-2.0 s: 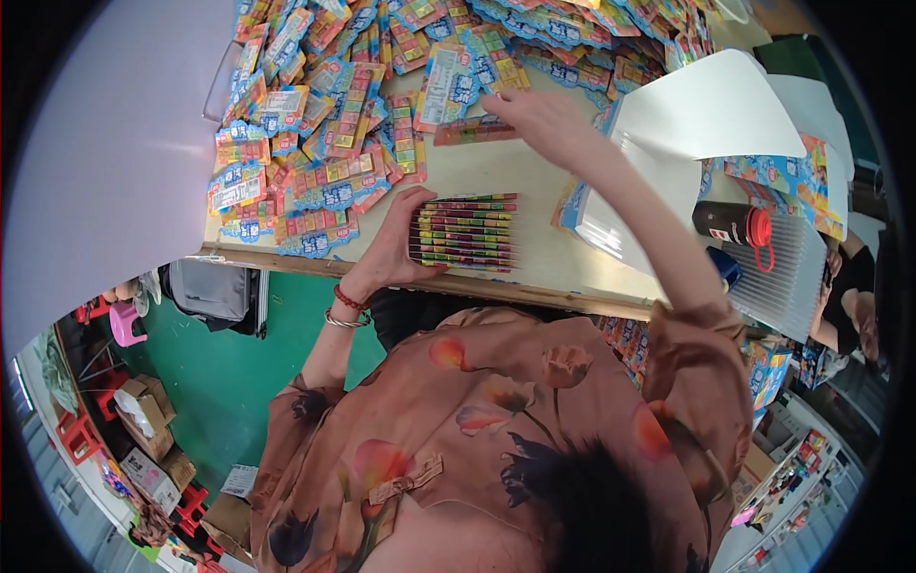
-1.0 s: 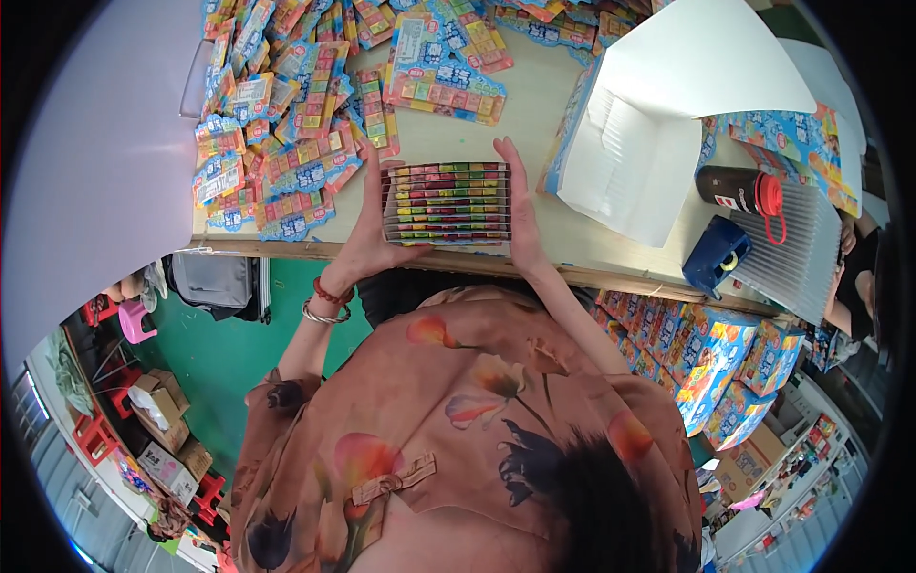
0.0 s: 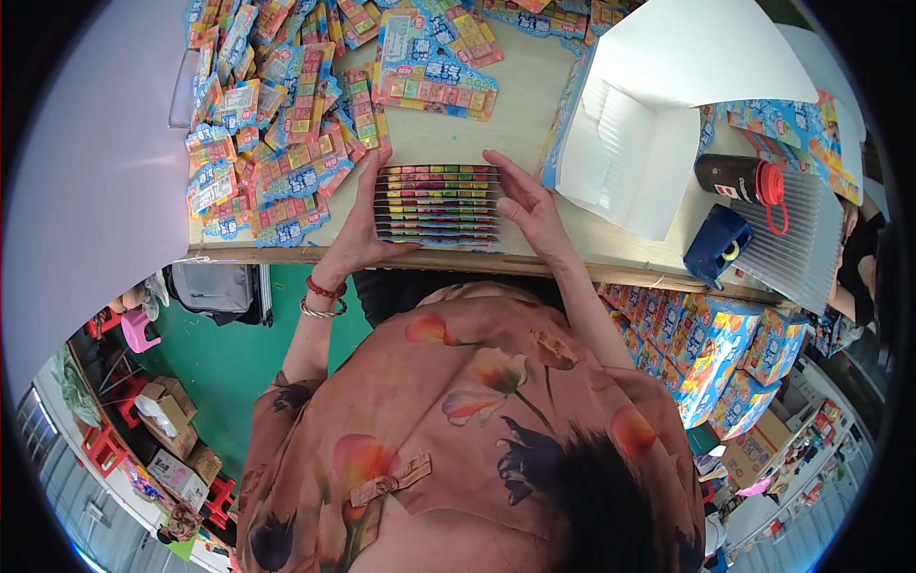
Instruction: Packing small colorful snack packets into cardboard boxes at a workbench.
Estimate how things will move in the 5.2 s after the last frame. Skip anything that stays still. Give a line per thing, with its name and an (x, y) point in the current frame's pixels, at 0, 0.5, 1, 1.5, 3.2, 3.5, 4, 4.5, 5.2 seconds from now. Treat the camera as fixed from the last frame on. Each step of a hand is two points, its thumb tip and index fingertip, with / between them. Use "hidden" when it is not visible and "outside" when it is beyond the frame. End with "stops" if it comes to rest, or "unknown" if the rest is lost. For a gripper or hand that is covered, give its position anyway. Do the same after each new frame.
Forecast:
stack of colorful snack packets: (437, 203) (437, 209) (439, 203) (439, 200) (653, 169) (637, 179) (625, 186) (623, 183) (635, 198)
right hand: (498, 202)/(491, 154) (496, 200)/(491, 155) (496, 187)/(497, 156) (497, 182)/(497, 154) (644, 225)/(695, 157) (644, 219)/(679, 160) (656, 219)/(652, 215) (648, 229)/(646, 221) (674, 177)/(675, 165)

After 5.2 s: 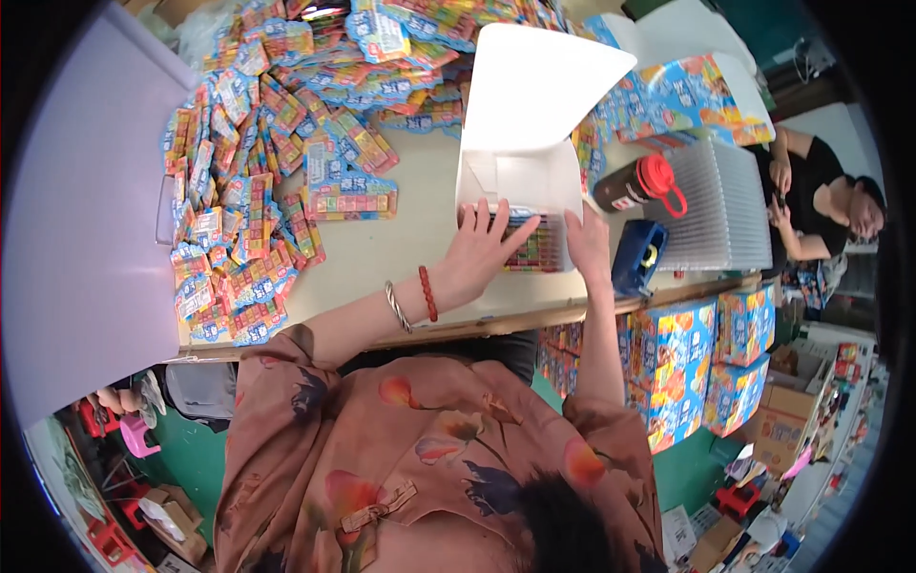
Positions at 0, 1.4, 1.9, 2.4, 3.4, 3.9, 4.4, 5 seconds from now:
stack of colorful snack packets: (530, 244) (508, 159) stops
open white cardboard box with printed sides: (521, 203) (536, 135) stops
stack of colorful snack packets: hidden hidden hidden (345, 218) (381, 263) (385, 233) (383, 246) (402, 259)
left hand: (487, 258)/(535, 215) (338, 186)/(294, 162) (361, 200)/(322, 175) (351, 218)/(322, 218) (359, 256)/(385, 257) (361, 262)/(353, 260) (359, 254)/(342, 249) (395, 288)/(378, 252)
right hand: (570, 211)/(572, 200) (375, 151)/(393, 113) (414, 163)/(432, 155) (389, 226)/(384, 222) (407, 203)/(407, 171) (427, 209)/(414, 194) (420, 226)/(398, 210) (428, 220)/(414, 230)

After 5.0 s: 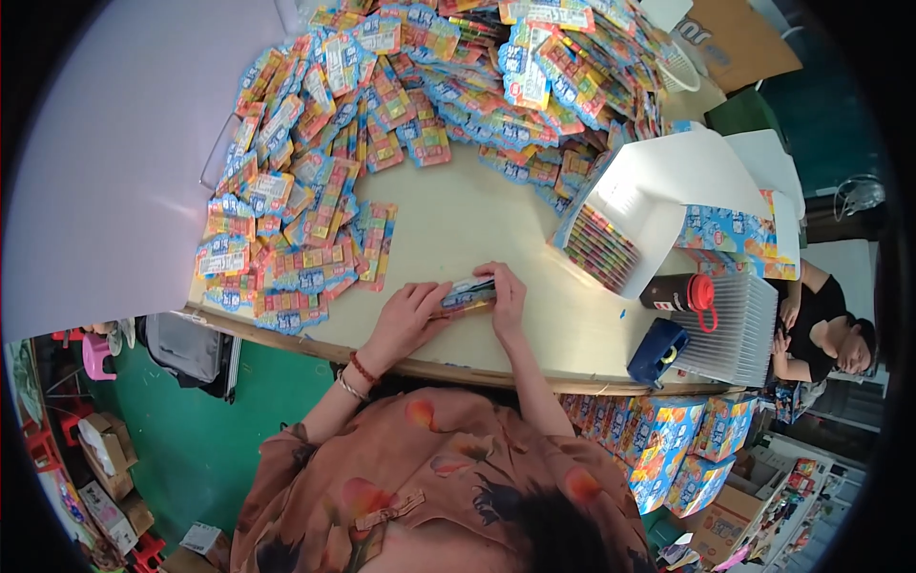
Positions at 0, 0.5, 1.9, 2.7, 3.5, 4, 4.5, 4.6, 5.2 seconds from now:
stack of colorful snack packets: (465, 297) (467, 289) (453, 307) (451, 300) (450, 308) (447, 306) (448, 300) (448, 300) (441, 298)
colorful snack packet: hidden hidden (427, 245) (417, 245) (486, 222) (445, 267) (462, 258) (457, 260) hidden
colorful snack packet: hidden hidden (484, 278) (495, 289) (495, 289) (495, 289) (519, 293) (527, 280) hidden
left hand: (448, 321)/(448, 284) (449, 304)/(451, 282) (432, 321)/(436, 290) (435, 313)/(428, 255) (427, 317)/(439, 266) (434, 314)/(419, 243) (432, 313)/(440, 251) (431, 312)/(439, 254) (431, 318)/(416, 249)
right hand: (501, 268)/(481, 271) (518, 135)/(507, 143) (458, 264)/(453, 234) (443, 241)/(442, 253) (503, 221)/(494, 202) (422, 252)/(427, 232) (554, 309)/(551, 299) (578, 302)/(569, 289) (459, 235)/(456, 234)

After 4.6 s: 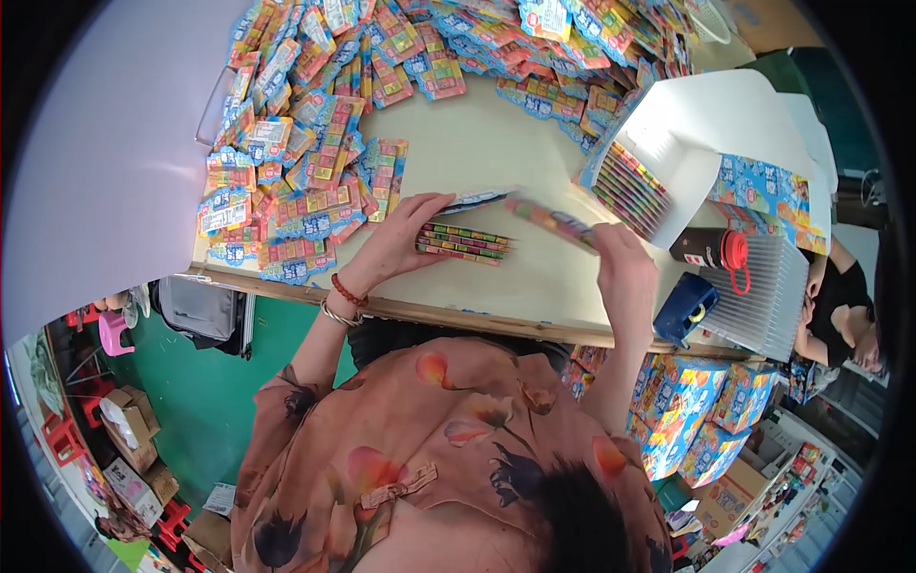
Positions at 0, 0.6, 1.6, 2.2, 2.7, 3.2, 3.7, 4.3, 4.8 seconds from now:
colorful snack packet: (385, 178) (385, 178) (385, 178) (381, 194) (384, 194) (445, 179) (458, 192) hidden hidden
colorful snack packet: (438, 72) (438, 72) (454, 157) (465, 217) (467, 215) (451, 213) hidden hidden hidden
colorful snack packet: (391, 83) (391, 83) (391, 83) (391, 83) (391, 83) (391, 83) (391, 83) (395, 84) (471, 173)
left hand: (446, 257)/(454, 194) (446, 264)/(428, 189) (452, 260)/(441, 201) (458, 272)/(452, 207) (457, 275)/(449, 216) (440, 279)/(421, 215) (446, 276)/(421, 178) (445, 280)/(426, 204) (441, 278)/(424, 207)
right hand: (605, 250)/(596, 235) (475, 174)/(472, 173) (480, 154)/(459, 124) (386, 173)/(377, 138) (414, 189)/(391, 157) (474, 192)/(472, 172) (469, 181)/(466, 173) (394, 91)/(401, 100) (490, 182)/(487, 163)

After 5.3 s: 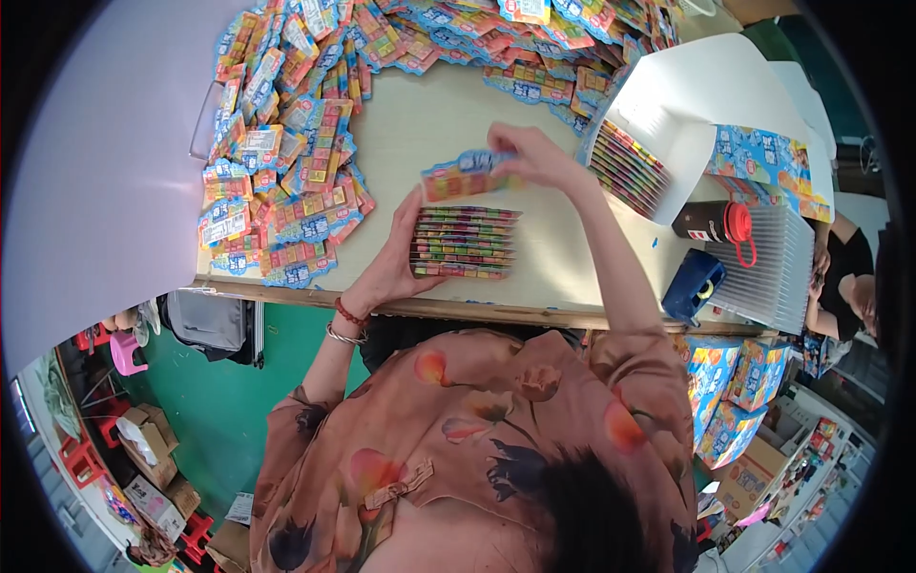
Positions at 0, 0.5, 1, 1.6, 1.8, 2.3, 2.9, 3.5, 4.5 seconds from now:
colorful snack packet: (469, 176) (472, 211) hidden hidden hidden hidden hidden hidden hidden
left hand: (448, 277)/(419, 190) (459, 286)/(406, 192) (458, 273)/(410, 180) (450, 272)/(414, 183) (454, 272)/(412, 183) (455, 278)/(416, 185) (456, 278)/(418, 182) (452, 278)/(419, 184) (445, 273)/(436, 199)
right hand: (501, 181)/(496, 155) (544, 249)/(519, 204) (543, 233)/(528, 189) (530, 242)/(523, 196) (522, 237)/(520, 196) (525, 228)/(528, 198) (523, 228)/(527, 199) (522, 228)/(527, 198) (503, 275)/(505, 211)

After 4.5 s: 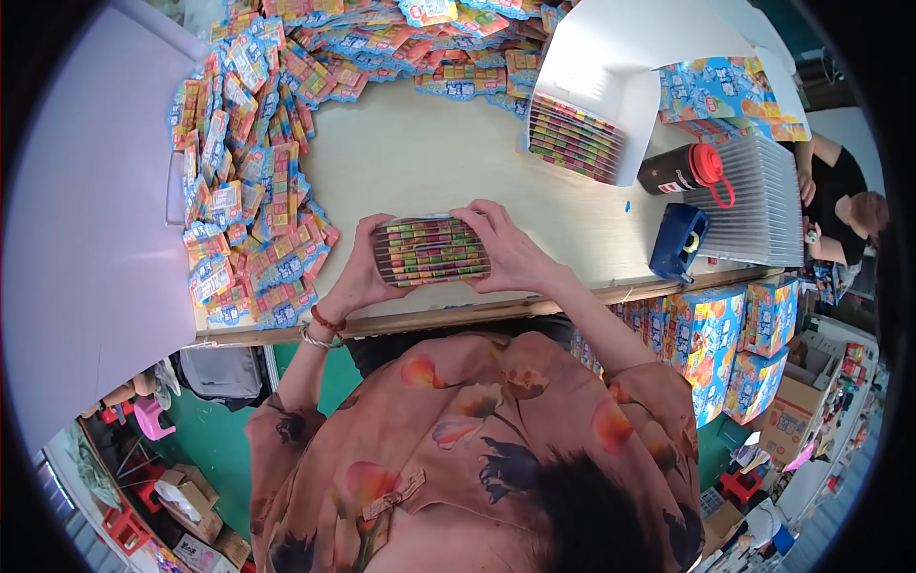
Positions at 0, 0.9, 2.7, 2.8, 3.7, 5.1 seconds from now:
stack of colorful snack packets: (574, 139) (574, 139) (455, 238) (459, 240) (446, 236) (432, 241)
open white cardboard box with printed sides: (593, 115) (593, 115) (460, 199) (461, 203) (451, 200) (441, 204)
stack of colorful snack packets: (431, 251) (601, 83) (463, 157) (467, 162) (457, 169) (452, 175)
left hand: (418, 286)/(391, 217) (567, 98)/(603, 46) (417, 174)/(398, 130) (433, 174)/(414, 129) (390, 228)/(356, 195) (383, 224)/(383, 189)
right hand: (474, 275)/(458, 213) (606, 120)/(647, 67) (510, 168)/(507, 153) (504, 160)/(501, 147) (443, 119)/(422, 109) (392, 172)/(383, 162)

